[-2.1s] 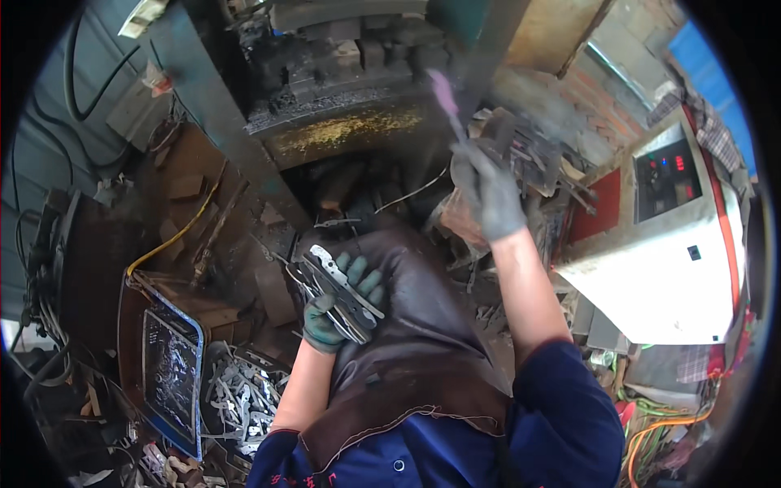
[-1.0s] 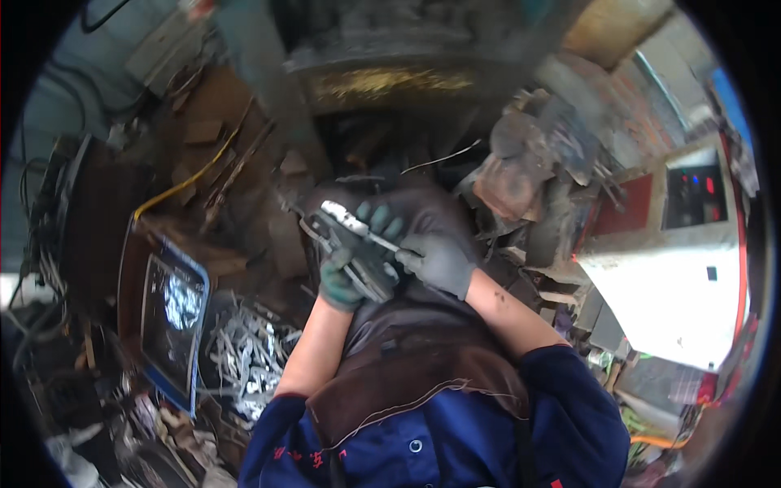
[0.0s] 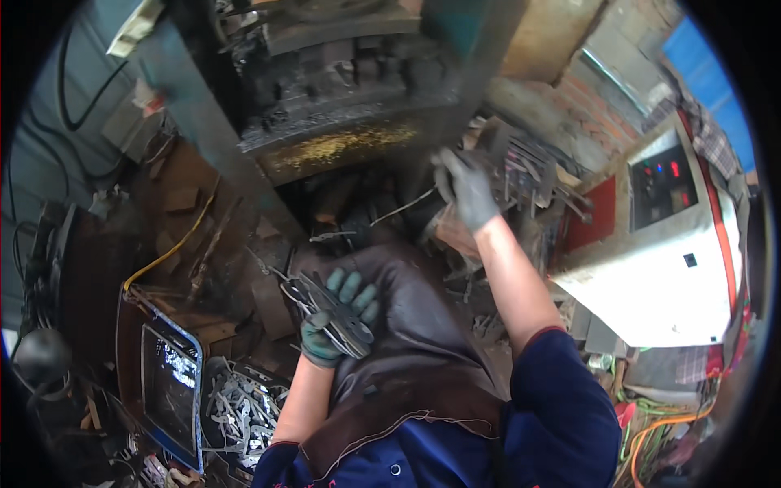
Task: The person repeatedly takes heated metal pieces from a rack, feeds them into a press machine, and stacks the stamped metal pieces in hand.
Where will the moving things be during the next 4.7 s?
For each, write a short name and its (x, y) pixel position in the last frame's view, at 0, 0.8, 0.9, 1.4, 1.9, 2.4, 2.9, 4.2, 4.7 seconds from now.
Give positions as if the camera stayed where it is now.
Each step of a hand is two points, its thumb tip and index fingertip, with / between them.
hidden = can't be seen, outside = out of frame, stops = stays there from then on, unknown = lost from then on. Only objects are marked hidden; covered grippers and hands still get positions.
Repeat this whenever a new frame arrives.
bunch of flat metal blanks: (330, 314) (313, 326) (315, 326) (323, 317) (329, 317) (326, 319) (326, 320) (330, 316) (319, 327)
heated metal blank: hidden hidden hidden (501, 183) (355, 72) (330, 68) hidden hidden (328, 96)
left hand: (325, 318)/(339, 270) (317, 319)/(334, 271) (309, 326)/(325, 276) (319, 322)/(333, 274) (326, 318)/(340, 272) (321, 320)/(337, 272) (325, 323)/(349, 273) (332, 325)/(351, 279) (323, 331)/(345, 282)
right hand: (445, 148)/(436, 162) (312, 259)/(296, 217) (394, 223)/(384, 210) (499, 206)/(495, 206) (380, 97)/(375, 106) (359, 77)/(351, 91) (339, 273)/(353, 264) (465, 176)/(457, 174) (355, 130)/(348, 132)

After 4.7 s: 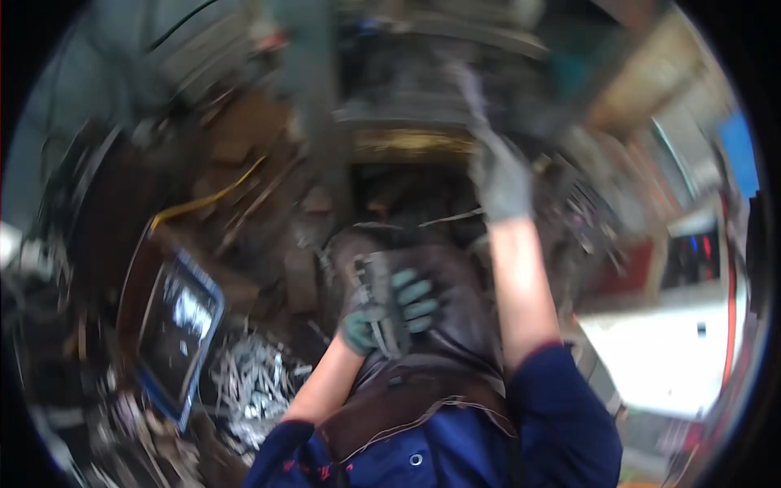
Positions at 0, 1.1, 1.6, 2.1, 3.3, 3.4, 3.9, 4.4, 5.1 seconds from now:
bunch of flat metal blanks: (382, 305) (404, 299) (395, 301) (396, 302) (397, 301) (396, 301) (385, 305) (385, 303) (403, 302)
heated metal blank: hidden (581, 226) (480, 69) hidden hidden hidden (472, 78) hidden hidden
flat gray metal blank: hidden hidden hidden (406, 308) (576, 239) hidden hidden hidden hidden
right hand: (484, 134)/(475, 134) (574, 252)/(568, 248) (481, 79)/(479, 85) (417, 247)/(422, 244) (571, 249)/(565, 243) (570, 230)/(562, 229) (489, 109)/(481, 116) (512, 231)/(501, 223) (574, 245)/(561, 241)

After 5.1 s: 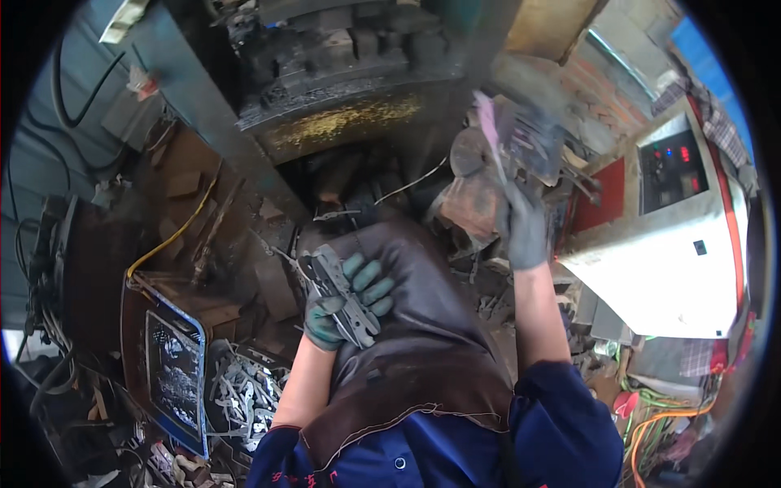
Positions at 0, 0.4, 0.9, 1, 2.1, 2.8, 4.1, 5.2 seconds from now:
heated metal blank: (491, 133) (341, 43) hidden hidden hidden (349, 37) hidden hidden
flat gray metal blank: hidden hidden (346, 303) (349, 304) (534, 181) hidden hidden hidden
left hand: (336, 304)/(360, 255) (333, 305)/(355, 256) (333, 302)/(359, 254) (335, 303)/(363, 256) (324, 296)/(338, 247) (328, 295)/(344, 250) stops
right hand: (507, 181)/(493, 181) (355, 56)/(348, 62) (376, 153)/(374, 167) (350, 222)/(361, 222) (534, 199)/(522, 204) (353, 44)/(346, 60) (502, 182)/(493, 185) (357, 243)/(368, 242)

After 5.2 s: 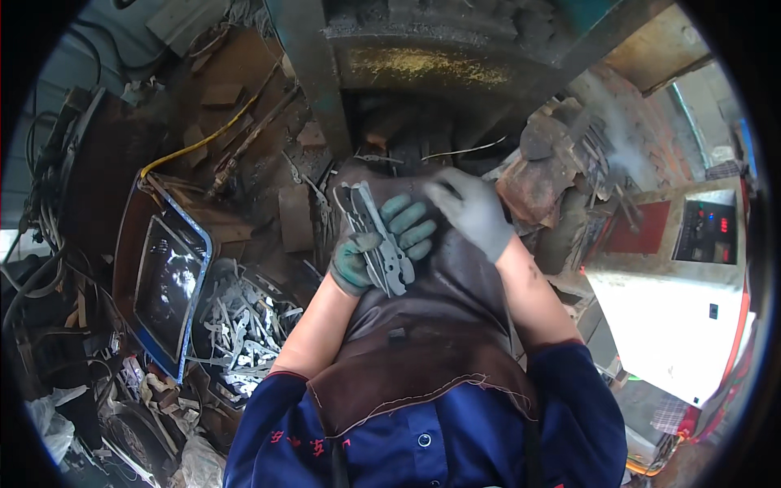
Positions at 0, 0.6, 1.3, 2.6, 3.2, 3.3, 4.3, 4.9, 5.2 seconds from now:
heated metal blank: hidden hidden hidden hidden (582, 156) (550, 71) outside hidden hidden
flat gray metal blank: (387, 246) (451, 201) (562, 182) hidden hidden hidden hidden hidden hidden
flat gray metal blank: hidden hidden hidden hidden hidden (398, 244) (393, 244) (399, 244) (493, 158)
left hand: (373, 241)/(408, 196) (372, 250)/(411, 209) (378, 245)/(410, 204) (381, 244)/(399, 210) (379, 245)/(413, 204) (387, 243)/(418, 207) (383, 246)/(414, 205) (390, 249)/(429, 212) (375, 249)/(410, 207)
right hand: (421, 189)/(429, 192) (513, 175)/(500, 190) (558, 199)/(555, 195) (520, 144)/(512, 132) (576, 189)/(565, 186) (557, 121)/(544, 121) outside/(453, 4) (390, 194)/(407, 190) (544, 193)/(532, 190)

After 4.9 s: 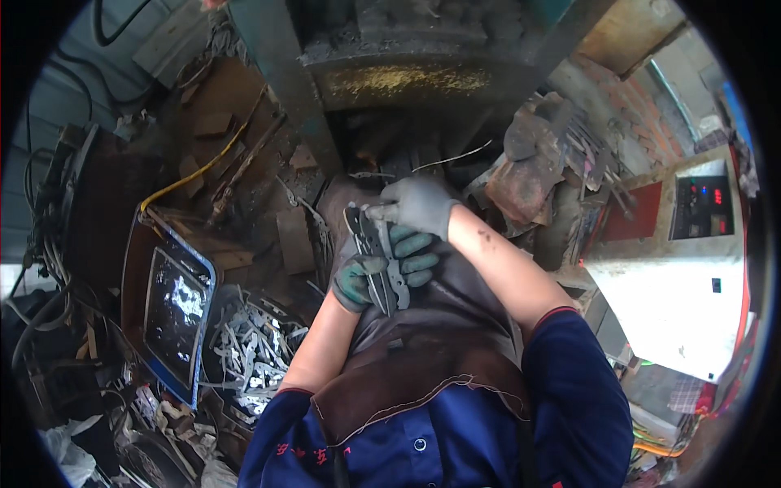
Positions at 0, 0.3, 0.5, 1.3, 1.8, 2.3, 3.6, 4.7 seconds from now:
flat gray metal blank: (390, 259) (473, 163) (566, 179) hidden hidden hidden hidden hidden
left hand: (381, 265)/(416, 224) (366, 266)/(397, 222) (372, 262)/(402, 219) (371, 261)/(401, 221) (381, 252)/(413, 213) (361, 265)/(387, 219) unknown
right hand: (377, 211)/(394, 205) (527, 191)/(516, 189) (568, 219)/(564, 209) (525, 98)/(513, 105) (384, 104)/(370, 98) (542, 197)/(533, 194) (425, 5)/(415, 14) (518, 227)/(509, 232)

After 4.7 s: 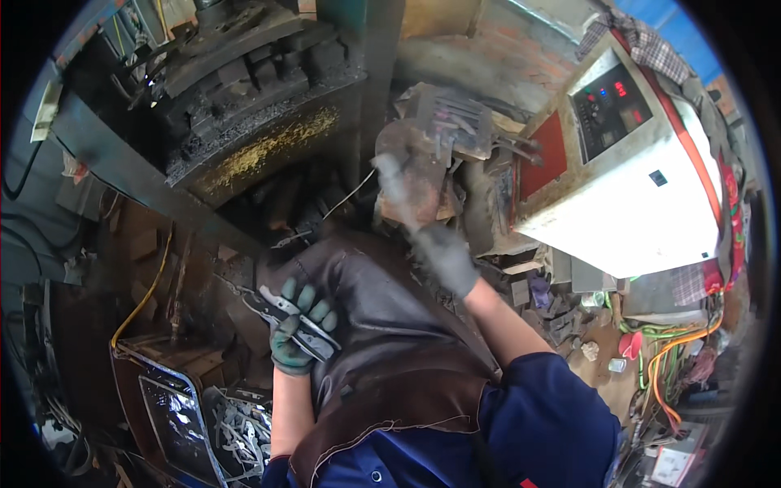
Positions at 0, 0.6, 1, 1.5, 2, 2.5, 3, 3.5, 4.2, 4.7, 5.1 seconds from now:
heated metal blank: hidden hidden hidden hidden (368, 107) (243, 71) hidden hidden hidden (252, 104) hidden
left hand: (296, 318)/(296, 278) (298, 319)/(298, 279) (296, 318)/(295, 278) (295, 318)/(295, 276) (300, 317)/(300, 277) (300, 321)/(301, 278) (294, 314)/(292, 266) (299, 313)/(304, 274) (298, 315)/(300, 277) (304, 312)/(312, 275) (292, 323)/(294, 286)
right hand: (423, 234)/(418, 242) (389, 130)/(381, 143) (265, 129)/(265, 147) (428, 141)/(412, 147) (393, 162)/(382, 157) (257, 75)/(250, 91) (330, 295)/(347, 303) (384, 262)/(378, 267) (415, 143)/(410, 145) (277, 132)/(269, 137) (315, 203)/(307, 197)

